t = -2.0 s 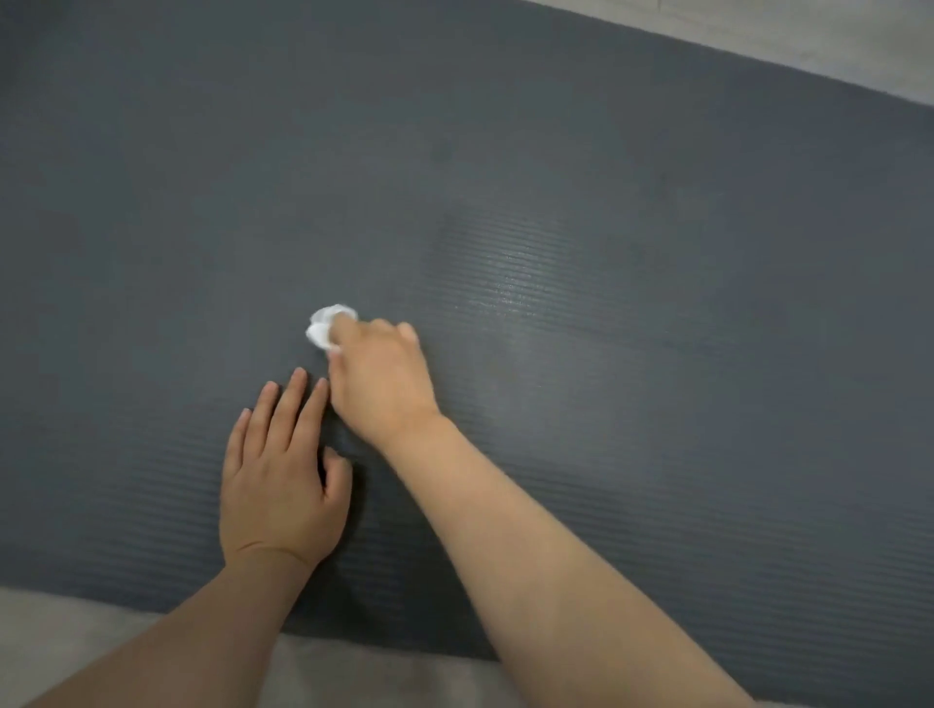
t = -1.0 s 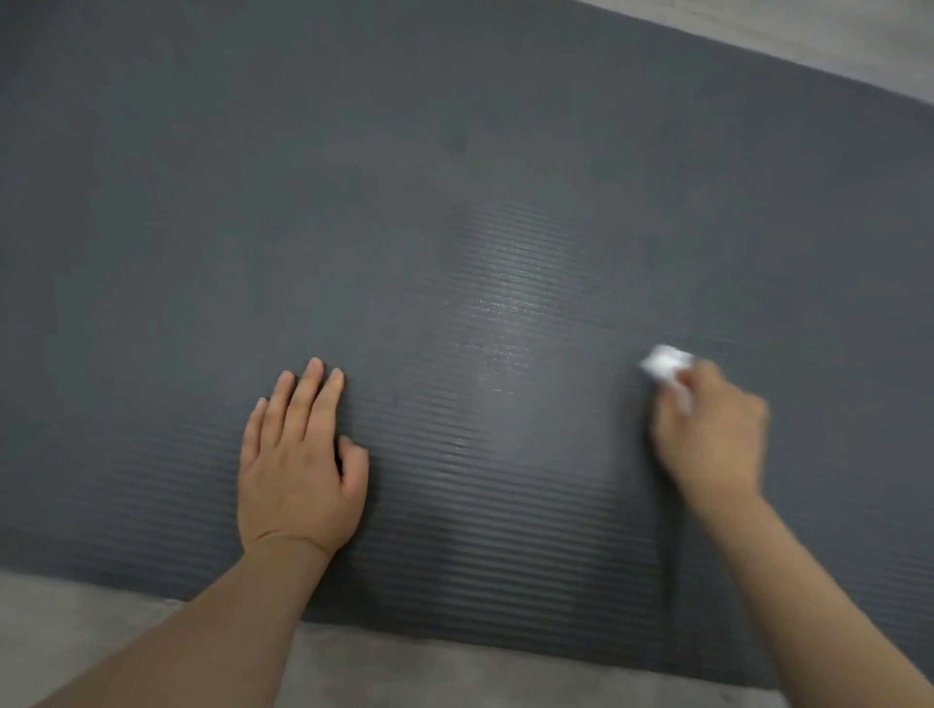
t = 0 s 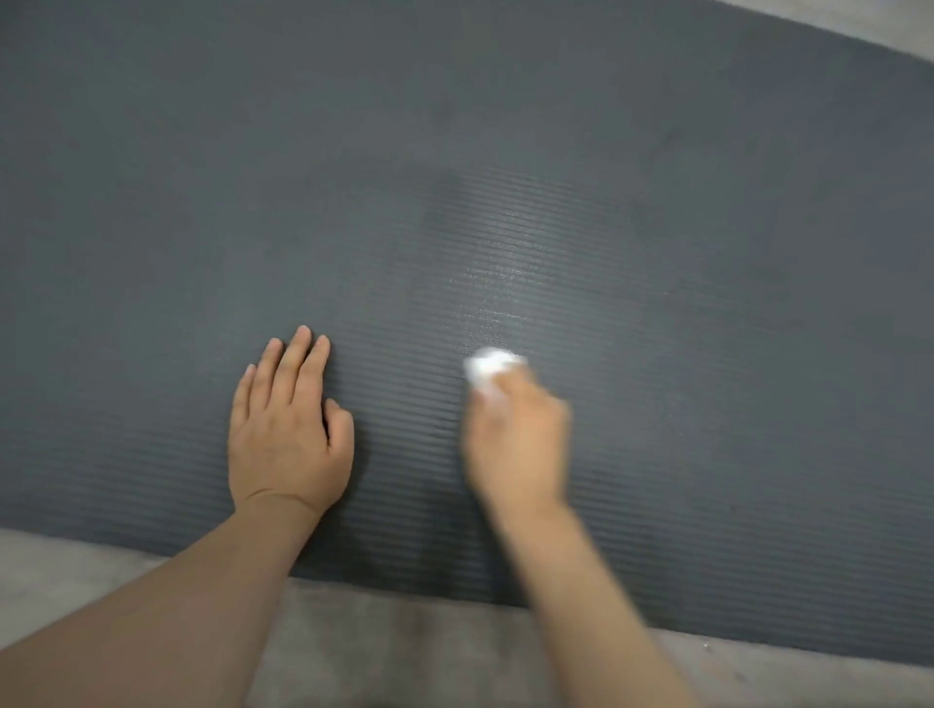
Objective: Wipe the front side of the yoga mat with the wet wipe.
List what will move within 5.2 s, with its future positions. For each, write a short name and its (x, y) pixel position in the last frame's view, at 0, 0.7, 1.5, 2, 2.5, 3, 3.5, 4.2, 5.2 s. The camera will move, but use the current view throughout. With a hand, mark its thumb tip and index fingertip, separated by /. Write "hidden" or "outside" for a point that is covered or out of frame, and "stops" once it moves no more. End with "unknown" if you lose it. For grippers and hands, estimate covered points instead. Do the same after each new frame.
crumpled white wet wipe: (492, 368) (369, 420) (399, 490) (421, 503) (793, 616) (376, 537) (623, 542) (463, 182) (458, 565)
left hand: (325, 401)/(312, 341) (321, 399)/(315, 342) (321, 514)/(304, 404) (328, 573)/(309, 403) (331, 590)/(312, 403) (334, 587)/(310, 402) (317, 456)/(298, 388) (336, 391)/(330, 329) (330, 388)/(327, 326)
right hand: (486, 399)/(477, 379) (384, 451)/(379, 440) (428, 527)/(419, 496) (428, 549)/(410, 517) (800, 639)/(808, 643) (406, 590)/(395, 556) (634, 573)/(634, 569) (491, 191)/(484, 189) (500, 570)/(508, 574)

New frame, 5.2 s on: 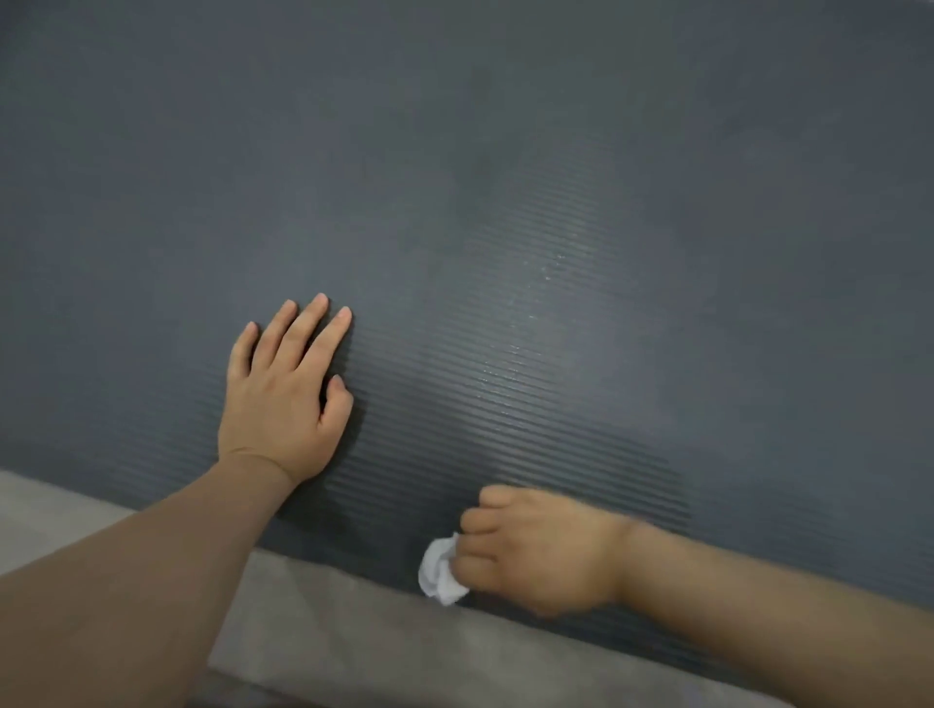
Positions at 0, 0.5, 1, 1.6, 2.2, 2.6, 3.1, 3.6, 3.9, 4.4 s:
crumpled white wet wipe: (442, 571) (473, 484) (618, 210) (695, 191) (734, 184) (641, 639) (730, 379) (806, 229) (802, 391) (776, 500)
right hand: (484, 583)/(492, 587) (506, 502)/(504, 502) (633, 239)/(630, 230) (698, 219)/(706, 206) (752, 197)/(757, 193) (678, 652)/(669, 661) (741, 408)/(741, 415) (826, 243)/(829, 245) (802, 418)/(806, 421) (779, 521)/(793, 519)

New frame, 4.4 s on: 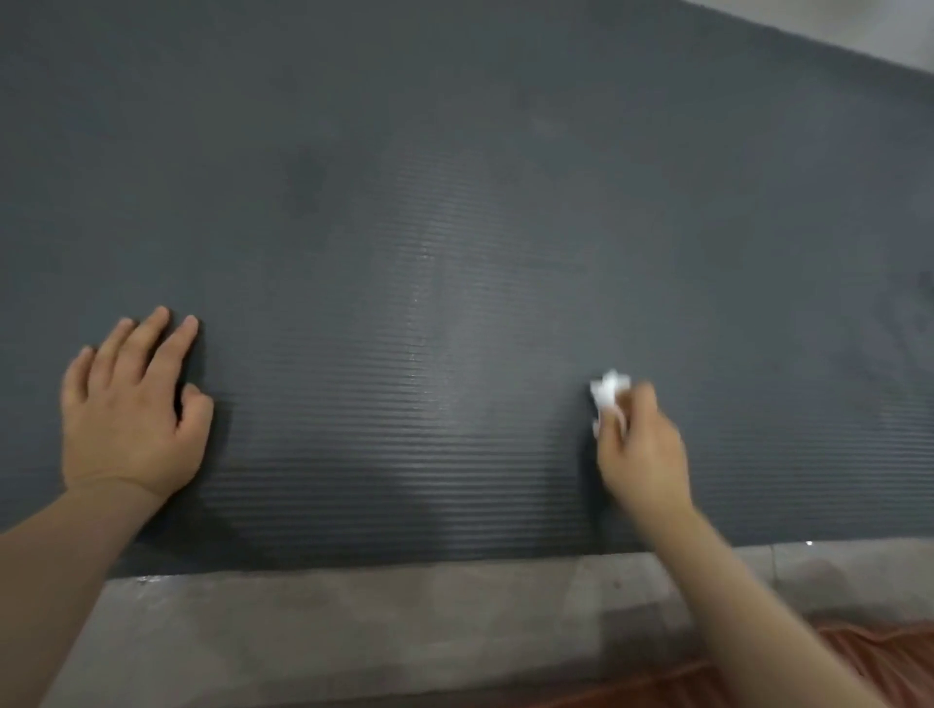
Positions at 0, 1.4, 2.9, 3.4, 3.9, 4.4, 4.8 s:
crumpled white wet wipe: (609, 396) (409, 150) (391, 132) (391, 134) outside (324, 141) outside
left hand: (192, 387)/(184, 322) (187, 391)/(185, 330) (206, 115)/(204, 70) (201, 112)/(208, 72) (202, 113)/(213, 75) stops
right hand: (613, 411)/(623, 406) (421, 166)/(423, 157) (399, 144)/(395, 133) (398, 145)/(395, 134) outside/(325, 8) (346, 132)/(352, 142) outside

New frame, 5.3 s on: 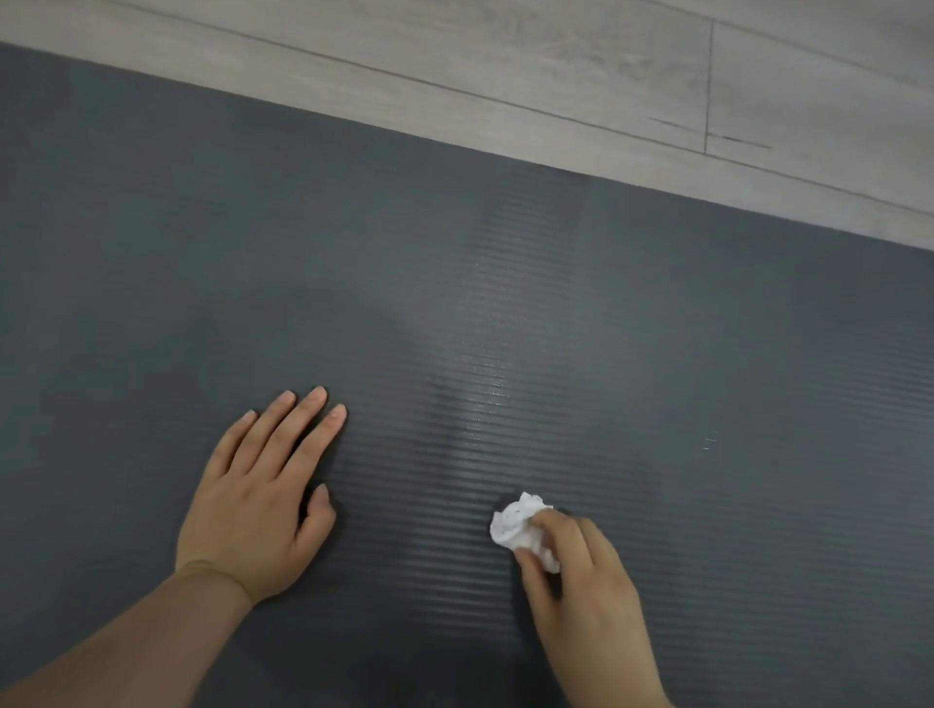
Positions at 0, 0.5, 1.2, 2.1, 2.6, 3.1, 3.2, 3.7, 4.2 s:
crumpled white wet wipe: (521, 526) (640, 178) (698, 198) (720, 442) (790, 246) (802, 342) (829, 257) (659, 170) (855, 272)
right hand: (522, 550)/(524, 523) (654, 193)/(656, 189) (713, 211)/(718, 212) (733, 466)/(729, 458) (800, 256)/(798, 259) (819, 339)/(819, 350) (839, 257)/(846, 264) (657, 173)/(672, 189) (856, 274)/(884, 307)

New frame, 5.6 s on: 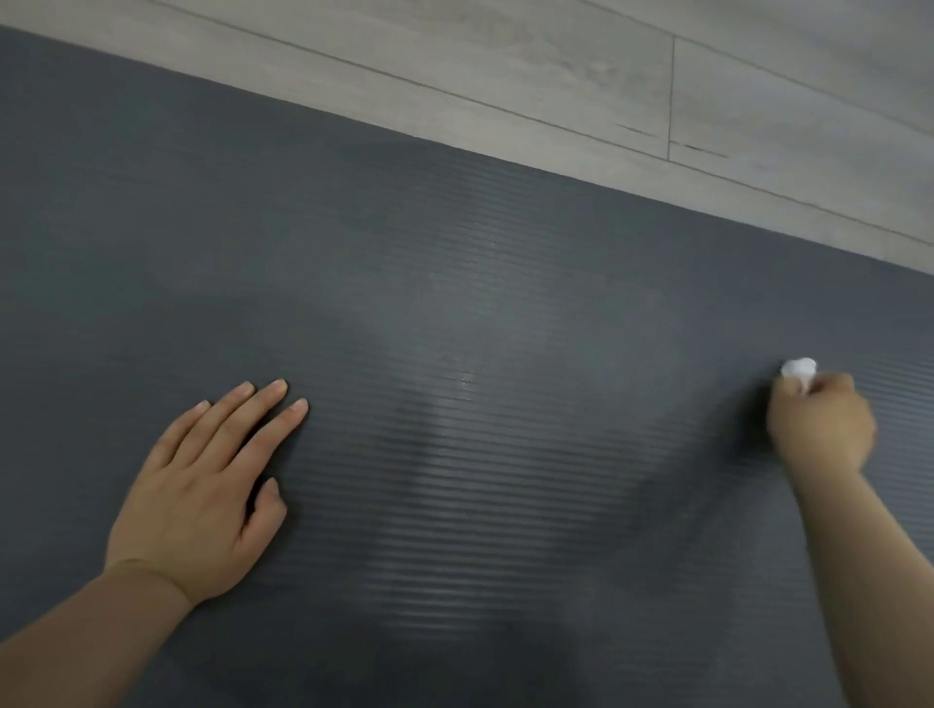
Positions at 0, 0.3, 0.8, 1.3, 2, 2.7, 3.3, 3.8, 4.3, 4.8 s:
crumpled white wet wipe: (798, 372) (313, 308) (719, 366) (534, 369) (353, 440) (372, 439) (600, 493) (772, 533) (364, 484) (396, 539)
left hand: (272, 478)/(293, 406) (272, 479)/(288, 408) (274, 476)/(293, 405) (274, 476)/(291, 404) (275, 475)/(292, 402) (268, 485)/(274, 416) (272, 471)/(280, 406) stops
right hand: (801, 368)/(806, 395) (336, 336)/(338, 318) (705, 380)/(712, 403) (551, 360)/(551, 344) (370, 437)/(367, 441) (378, 459)/(388, 431) (347, 451)/(334, 443) (771, 510)/(781, 528) (368, 493)/(364, 487) (391, 569)/(387, 548)

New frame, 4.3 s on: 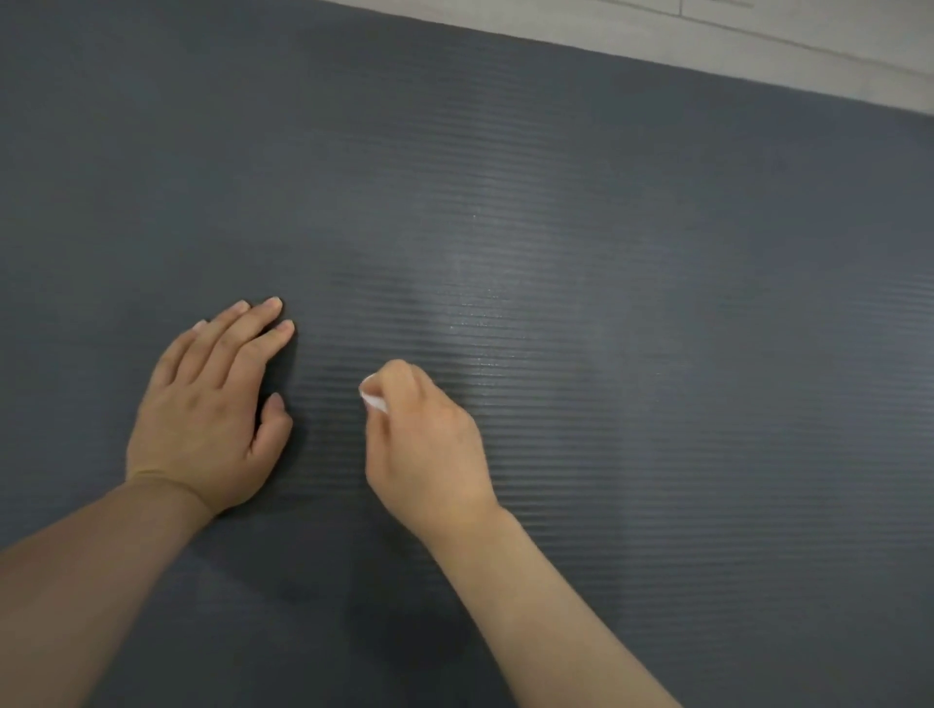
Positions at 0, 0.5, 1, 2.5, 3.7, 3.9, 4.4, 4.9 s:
crumpled white wet wipe: (372, 396) (412, 449) (404, 460) (211, 501) outside (60, 496) (152, 565) (292, 572)
left hand: (275, 391)/(277, 325) (274, 395)/(278, 326) (187, 498)/(200, 420) outside/(14, 627) outside outside outside outside
right hand: (378, 404)/(373, 398) (410, 477)/(404, 458) (406, 475)/(406, 457) (217, 516)/(211, 493) outside (57, 484)/(88, 463) (136, 570)/(176, 523) (264, 567)/(312, 571)

